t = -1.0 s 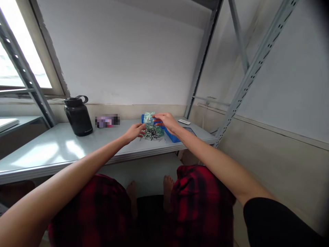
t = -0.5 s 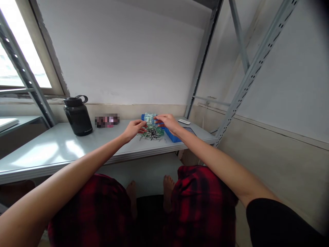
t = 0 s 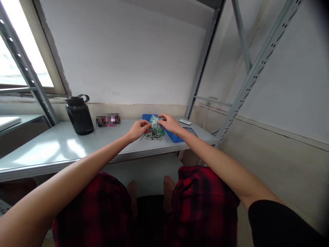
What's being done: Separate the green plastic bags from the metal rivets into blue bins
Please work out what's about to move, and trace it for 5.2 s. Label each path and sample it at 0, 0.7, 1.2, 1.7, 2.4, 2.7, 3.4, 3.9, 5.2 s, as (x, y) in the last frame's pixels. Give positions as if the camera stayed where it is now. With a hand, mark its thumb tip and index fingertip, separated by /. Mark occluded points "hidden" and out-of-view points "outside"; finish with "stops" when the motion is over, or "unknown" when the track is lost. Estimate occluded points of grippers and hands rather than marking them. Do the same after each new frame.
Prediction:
left hand: (154, 124)/(151, 127) (150, 122)/(148, 124) (157, 125)/(158, 126) (153, 124)/(151, 126) (155, 125)/(156, 126) (153, 122)/(151, 119) (155, 123)/(154, 124) (157, 124)/(156, 126) (153, 125)/(152, 123)
right hand: (158, 121)/(156, 118) (156, 123)/(157, 117) (155, 119)/(153, 117) (156, 120)/(155, 120) (152, 119)/(151, 119) (157, 118)/(157, 121) (161, 117)/(162, 111) (157, 119)/(155, 119) (160, 121)/(158, 118)

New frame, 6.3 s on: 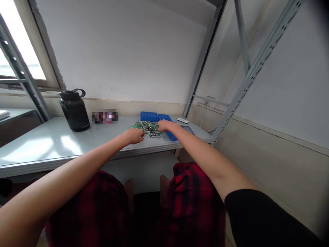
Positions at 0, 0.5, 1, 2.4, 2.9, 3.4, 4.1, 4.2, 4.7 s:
small green plastic bag: hidden hidden hidden hidden hidden (150, 126) (145, 117) (145, 117) (148, 122)
left hand: (142, 139)/(142, 139) (143, 140)/(142, 139) (142, 140)/(142, 139) (141, 142)/(141, 141) (142, 142)/(141, 142) (142, 142)/(141, 142) (145, 122)/(143, 119) (145, 121)/(146, 120) (150, 127)/(147, 128)
right hand: (160, 132)/(160, 132) (161, 140)/(165, 140) (163, 140)/(161, 137) unknown

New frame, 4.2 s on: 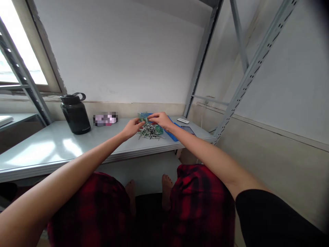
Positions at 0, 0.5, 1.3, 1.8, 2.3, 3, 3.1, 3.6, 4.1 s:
left hand: (144, 122)/(145, 121) (149, 128)/(146, 130) (150, 127)/(144, 129) (151, 130)/(150, 128) (148, 124)/(145, 118) (149, 127)/(149, 127) (150, 126)/(150, 128) (150, 124)/(150, 124) (149, 123)/(147, 122)
right hand: (149, 119)/(146, 118) (150, 124)/(152, 125) (151, 123)/(153, 121) (144, 123)/(145, 126) (150, 121)/(150, 124) (142, 122)/(144, 123) (143, 122)/(143, 123) (150, 117)/(149, 122) (151, 117)/(151, 122)

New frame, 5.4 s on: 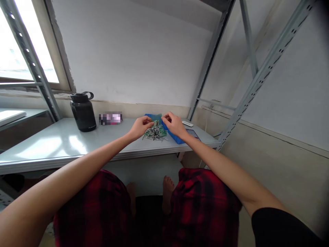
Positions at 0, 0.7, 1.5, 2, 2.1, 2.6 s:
small green plastic bag: (157, 120) (157, 120) (157, 122) (157, 122) (158, 123) (175, 119)
left hand: (155, 123)/(153, 124) (155, 123)/(158, 123) (154, 122)/(153, 121) (155, 122)/(153, 121) (154, 122)/(153, 121) (151, 141)/(151, 141)
right hand: (162, 117)/(162, 120) (159, 119)/(160, 125) (160, 119)/(162, 126) (160, 120)/(162, 127) (160, 119)/(162, 126) (175, 121)/(176, 124)

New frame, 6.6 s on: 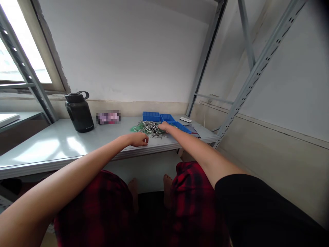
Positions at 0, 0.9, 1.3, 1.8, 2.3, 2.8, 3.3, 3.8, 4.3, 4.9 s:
right hand: (159, 127)/(162, 127) (159, 124)/(160, 124) (160, 122)/(159, 123) (160, 121)/(159, 123) (160, 120)/(159, 122) (157, 118)/(157, 121) (161, 119)/(156, 118) (161, 119)/(156, 115) (161, 120)/(155, 117) (159, 118)/(155, 118)

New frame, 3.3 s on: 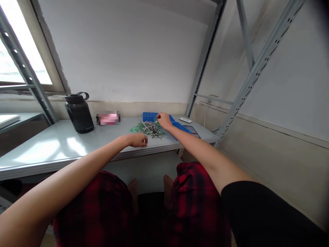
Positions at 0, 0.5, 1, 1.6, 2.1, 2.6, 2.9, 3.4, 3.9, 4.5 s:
small green plastic bag: (156, 121) (156, 121) (155, 121) (155, 121) (153, 121) (152, 121) (152, 120) (150, 117) (153, 120) (152, 124)
left hand: (146, 145)/(146, 145) (146, 145)/(146, 146) (146, 145)/(146, 145) (145, 144)/(146, 145) (145, 145)/(145, 145) (145, 145)/(146, 145) (145, 143)/(145, 144) (150, 123)/(151, 124) (153, 124)/(153, 129) (148, 126)/(150, 129)
right hand: (160, 120)/(156, 118) (160, 120)/(155, 116) (160, 120)/(155, 117) (158, 119)/(154, 118) (156, 118)/(154, 118) (155, 119)/(153, 119) (155, 118)/(153, 118) (153, 117)/(152, 117) (151, 115)/(153, 118) (152, 120)/(152, 120)

